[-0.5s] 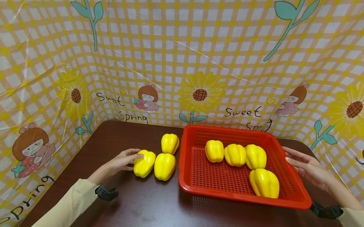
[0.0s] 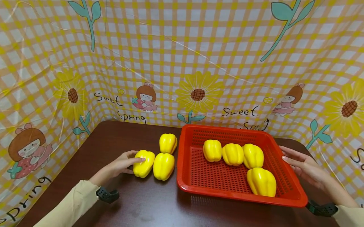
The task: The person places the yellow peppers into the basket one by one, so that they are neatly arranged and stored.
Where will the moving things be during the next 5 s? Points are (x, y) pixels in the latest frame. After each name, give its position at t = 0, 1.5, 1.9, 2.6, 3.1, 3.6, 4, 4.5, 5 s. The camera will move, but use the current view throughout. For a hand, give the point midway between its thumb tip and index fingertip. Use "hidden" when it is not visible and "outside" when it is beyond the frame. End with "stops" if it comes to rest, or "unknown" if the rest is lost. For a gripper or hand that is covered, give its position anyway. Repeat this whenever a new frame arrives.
yellow bell pepper: (143, 163) (143, 162) (136, 158) (140, 154) (155, 147) (179, 141) (201, 144) (219, 150) (230, 156)
left hand: (153, 155) (152, 155) (145, 152) (148, 146) (164, 141) (189, 135) (209, 137) (227, 144) (238, 151)

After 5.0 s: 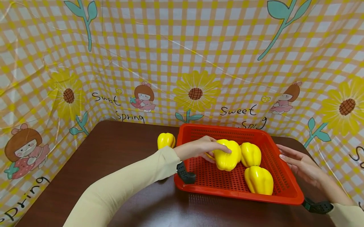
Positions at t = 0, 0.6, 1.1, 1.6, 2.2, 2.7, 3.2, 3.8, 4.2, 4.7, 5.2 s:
yellow bell pepper: (227, 155) (233, 169) (237, 175) stops
left hand: (235, 150) (242, 161) (244, 166) (245, 171) (244, 174) (240, 171) (231, 148) (206, 129) (191, 127) (171, 135) (166, 150)

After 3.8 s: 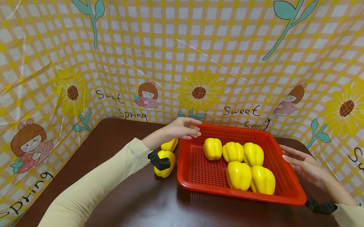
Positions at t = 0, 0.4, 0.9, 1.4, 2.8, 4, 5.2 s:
yellow bell pepper: (164, 164) (164, 164) (164, 164) (164, 164) (168, 163) (169, 165) (161, 146)
left hand: (210, 128) (195, 126) (174, 134) (169, 149) (176, 158) (174, 162) (165, 142)

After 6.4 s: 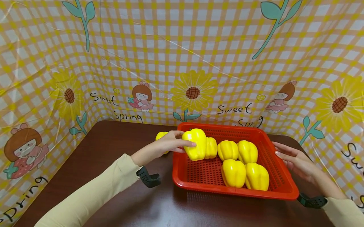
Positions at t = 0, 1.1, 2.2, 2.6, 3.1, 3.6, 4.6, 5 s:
yellow bell pepper: (195, 144) (214, 156) (212, 169) stops
left hand: (201, 139) (221, 152) (220, 163) (218, 164) (215, 161) (211, 149) (189, 131) (172, 129)

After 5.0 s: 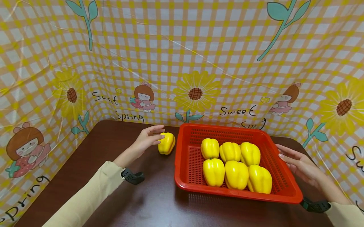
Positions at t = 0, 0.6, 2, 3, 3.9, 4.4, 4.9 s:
yellow bell pepper: (166, 144) (166, 144) (169, 145) (164, 143) (180, 126) (199, 133) (200, 145)
left hand: (174, 130) (168, 134) (177, 139) (173, 138) (186, 122) (203, 128) (206, 139)

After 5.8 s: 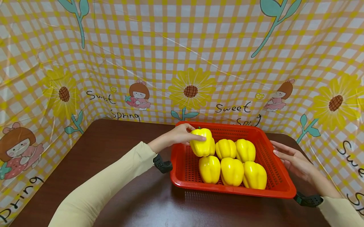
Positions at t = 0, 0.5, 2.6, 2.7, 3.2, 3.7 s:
yellow bell pepper: (201, 143) (220, 144) (242, 148) stops
left hand: (209, 135) (229, 139) (250, 144) (248, 142) (234, 132) (204, 122)

